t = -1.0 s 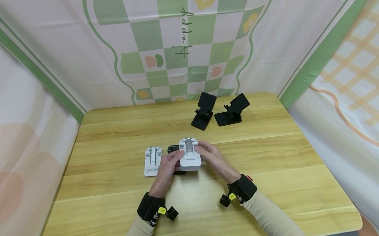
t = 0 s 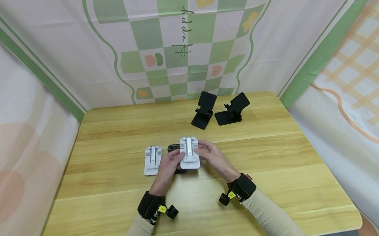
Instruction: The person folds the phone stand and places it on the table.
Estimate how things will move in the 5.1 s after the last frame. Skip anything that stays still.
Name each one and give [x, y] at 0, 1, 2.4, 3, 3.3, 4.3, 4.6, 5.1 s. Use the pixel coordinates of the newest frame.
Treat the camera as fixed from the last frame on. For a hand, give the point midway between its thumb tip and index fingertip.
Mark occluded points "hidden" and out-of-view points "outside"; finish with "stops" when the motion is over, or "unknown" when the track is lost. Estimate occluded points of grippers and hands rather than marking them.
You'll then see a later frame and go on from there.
white folding phone stand: [189, 153] [195, 154] stops
left hand: [190, 151] [186, 148] [184, 146] [181, 145] [180, 145] [185, 144] [185, 140] [184, 128]
right hand: [201, 146] [207, 148] [209, 148] [221, 108] [216, 100] [212, 102] [213, 103] [212, 99]

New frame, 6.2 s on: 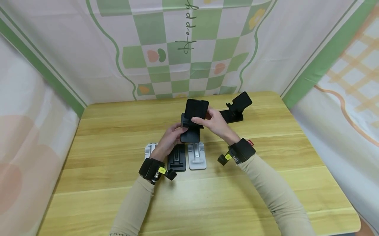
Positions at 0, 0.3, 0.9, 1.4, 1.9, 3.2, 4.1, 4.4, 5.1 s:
black folding phone stand: [193, 121] [193, 123] [193, 124] [194, 125] [194, 125] [193, 127] stops
left hand: [193, 125] [196, 129] [197, 130] [198, 131] stops
right hand: [200, 114] [199, 117] [200, 118] [200, 119] [199, 120] [199, 120] [199, 119] [200, 118] [207, 111]

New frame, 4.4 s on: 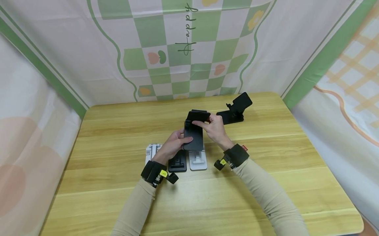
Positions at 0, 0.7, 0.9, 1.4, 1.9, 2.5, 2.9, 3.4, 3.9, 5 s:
right hand: [200, 119] [207, 112] [209, 110] [203, 115] [203, 118] [202, 126] [203, 130] [201, 136] [200, 141] [202, 136]

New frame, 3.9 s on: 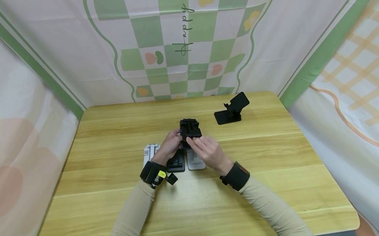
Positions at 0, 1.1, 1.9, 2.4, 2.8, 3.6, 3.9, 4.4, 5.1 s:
right hand: [197, 141] [200, 136] [206, 126] [205, 128] [207, 126] [207, 125] [206, 126] [205, 127] [205, 129]

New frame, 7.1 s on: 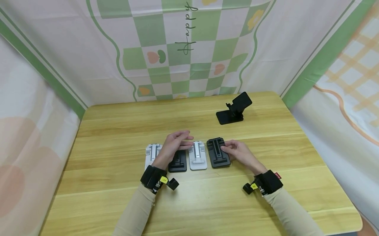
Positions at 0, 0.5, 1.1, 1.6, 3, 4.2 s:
black folding phone stand: [235, 110] [235, 110] [235, 110] [235, 110] [233, 110] [228, 104]
right hand: [229, 147] [231, 151] [232, 150] [242, 122] [247, 104] [241, 97]

